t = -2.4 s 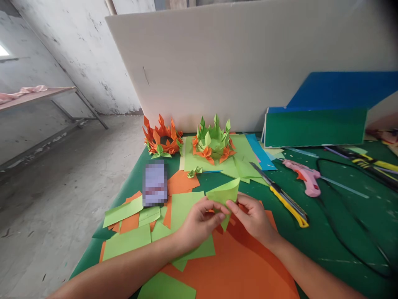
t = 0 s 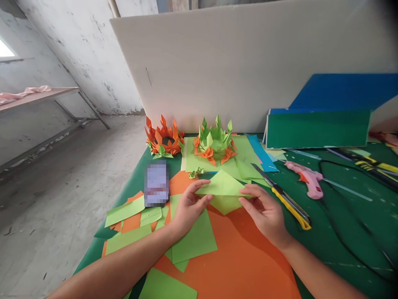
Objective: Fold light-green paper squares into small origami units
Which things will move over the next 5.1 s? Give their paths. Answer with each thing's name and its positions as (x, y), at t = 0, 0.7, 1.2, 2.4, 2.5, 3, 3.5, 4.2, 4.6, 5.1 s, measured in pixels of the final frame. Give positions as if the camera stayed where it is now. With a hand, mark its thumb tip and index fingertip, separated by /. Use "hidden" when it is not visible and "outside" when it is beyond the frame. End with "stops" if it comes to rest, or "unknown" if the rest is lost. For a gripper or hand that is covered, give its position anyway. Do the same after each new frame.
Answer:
light-green origami paper: (223, 192) (226, 204) (226, 207) (226, 216) (226, 216) (227, 217) (226, 217) (224, 216) (225, 213) (221, 209)
left hand: (213, 195)/(210, 184) (218, 203)/(218, 189) (223, 207)/(221, 201) (223, 211)/(224, 213) (223, 212)/(224, 214) (224, 214)/(223, 213) (222, 209)/(219, 209) (225, 215)/(221, 216) (224, 208)/(217, 210) (224, 207)/(217, 208)
right hand: (242, 199)/(239, 195) (237, 205)/(234, 198) (231, 207)/(229, 202) (231, 209)/(229, 212) (231, 209)/(229, 213) (230, 210)/(230, 215) (227, 214)/(225, 204) (228, 210)/(229, 215) (228, 207)/(225, 206) (228, 205)/(229, 210)

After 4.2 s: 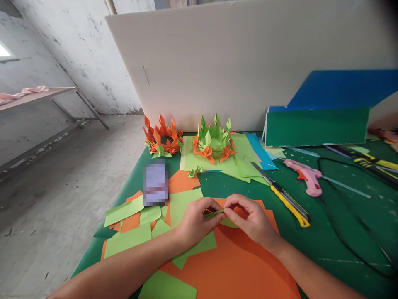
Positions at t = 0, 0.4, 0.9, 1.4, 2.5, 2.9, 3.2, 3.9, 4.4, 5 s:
light-green origami paper: (223, 215) (223, 211) (220, 207) (219, 208) (222, 209) (225, 213) (219, 214) (224, 206) (222, 199) (221, 204)
left hand: (223, 214)/(220, 215) (222, 206)/(216, 209) (223, 206)/(216, 207) (221, 202)/(215, 200) (218, 207)/(227, 201) (219, 212)/(228, 206) (219, 212)/(227, 208) (216, 221)/(227, 198) (216, 198)/(221, 192) (222, 203)/(221, 201)
right hand: (226, 209)/(227, 213) (227, 205)/(223, 204) (227, 204)/(227, 209) (227, 204)/(225, 208) (228, 211)/(227, 207) (229, 214)/(229, 211) (229, 214)/(223, 216) (235, 203)/(227, 197) (237, 196)/(232, 193) (236, 200)/(230, 196)

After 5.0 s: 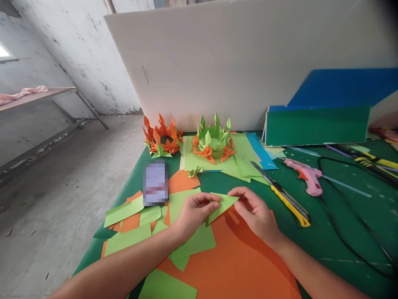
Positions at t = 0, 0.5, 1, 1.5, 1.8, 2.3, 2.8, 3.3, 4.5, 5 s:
light-green origami paper: (221, 204) (220, 208) (219, 212) (219, 211) (222, 207) (220, 208) (219, 208) (219, 208) (215, 206) (213, 204)
left hand: (222, 203)/(221, 201) (224, 204)/(220, 195) (222, 202)/(223, 206) (224, 203)/(226, 205) (225, 204)/(219, 203) (229, 209)/(224, 202) (228, 210)/(225, 203) (229, 213)/(226, 203) (222, 207)/(220, 199) (222, 207)/(219, 197)
right hand: (236, 200)/(230, 196) (234, 208)/(227, 205) (231, 208)/(226, 208) (230, 207)/(227, 209) (232, 205)/(229, 205) (231, 206)/(227, 206) (229, 206)/(227, 207) (230, 206)/(226, 208) (227, 208)/(217, 202) (227, 209)/(216, 199)

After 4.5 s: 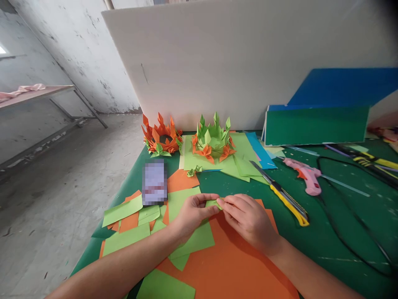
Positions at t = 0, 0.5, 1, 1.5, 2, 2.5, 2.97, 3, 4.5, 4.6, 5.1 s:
light-green origami paper: (214, 205) (212, 204) (212, 203) (217, 210) (218, 213) (219, 212) (218, 208) (218, 208) (217, 213) stops
left hand: (221, 206)/(219, 198) (221, 206)/(218, 197) (220, 205)/(218, 196) (224, 211)/(225, 204) (225, 210)/(223, 207) (224, 206)/(221, 201) (223, 207)/(221, 201) (223, 209)/(221, 200) (224, 205)/(218, 197) (224, 205)/(222, 203) (221, 202)/(219, 207)
right hand: (226, 208)/(216, 201) (226, 208)/(215, 199) (228, 209)/(214, 199) (222, 204)/(227, 209) (223, 204)/(232, 216) (227, 200)/(234, 215) (227, 202)/(223, 201) (228, 202)/(222, 199) (230, 212)/(228, 214) (231, 212)/(227, 214) (232, 211)/(226, 210)

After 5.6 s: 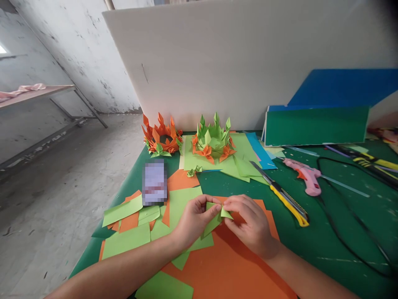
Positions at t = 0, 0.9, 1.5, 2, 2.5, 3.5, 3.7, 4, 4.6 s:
light-green origami paper: (218, 215) (217, 211) (214, 208) (211, 206) (209, 205) (208, 204) (209, 204) (212, 205) (217, 212)
left hand: (225, 204)/(220, 205) (227, 210)/(226, 205) (224, 209)/(221, 202) (220, 205)/(217, 197) (219, 205)/(217, 196) (220, 205)/(217, 196) (219, 204)/(217, 195) (220, 205)/(215, 194) (225, 214)/(217, 201)
right hand: (229, 212)/(224, 213) (229, 208)/(225, 211) (226, 212)/(215, 205) (226, 212)/(212, 200) (227, 211)/(212, 198) (228, 210)/(210, 197) (229, 210)/(211, 197) (230, 207)/(214, 198) (224, 208)/(230, 216)

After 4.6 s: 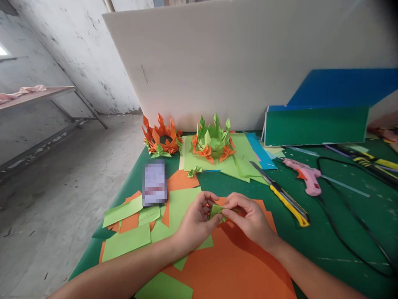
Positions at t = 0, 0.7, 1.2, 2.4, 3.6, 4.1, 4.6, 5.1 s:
light-green origami paper: (217, 213) (217, 209) (218, 206) (215, 201) (220, 209) (218, 205) (214, 199) (209, 197)
left hand: (225, 214)/(217, 201) (221, 207)/(211, 200) (217, 203)/(222, 202) (213, 197)/(208, 197) (223, 210)/(214, 202) (217, 201)/(204, 196) (212, 197)/(211, 198) (208, 196)/(207, 198)
right hand: (224, 208)/(230, 216) (225, 204)/(228, 214) (236, 195)/(233, 187) (225, 210)/(224, 209) (229, 208)/(231, 219) (236, 199)/(229, 206) (226, 208)/(219, 199) (226, 210)/(215, 201)

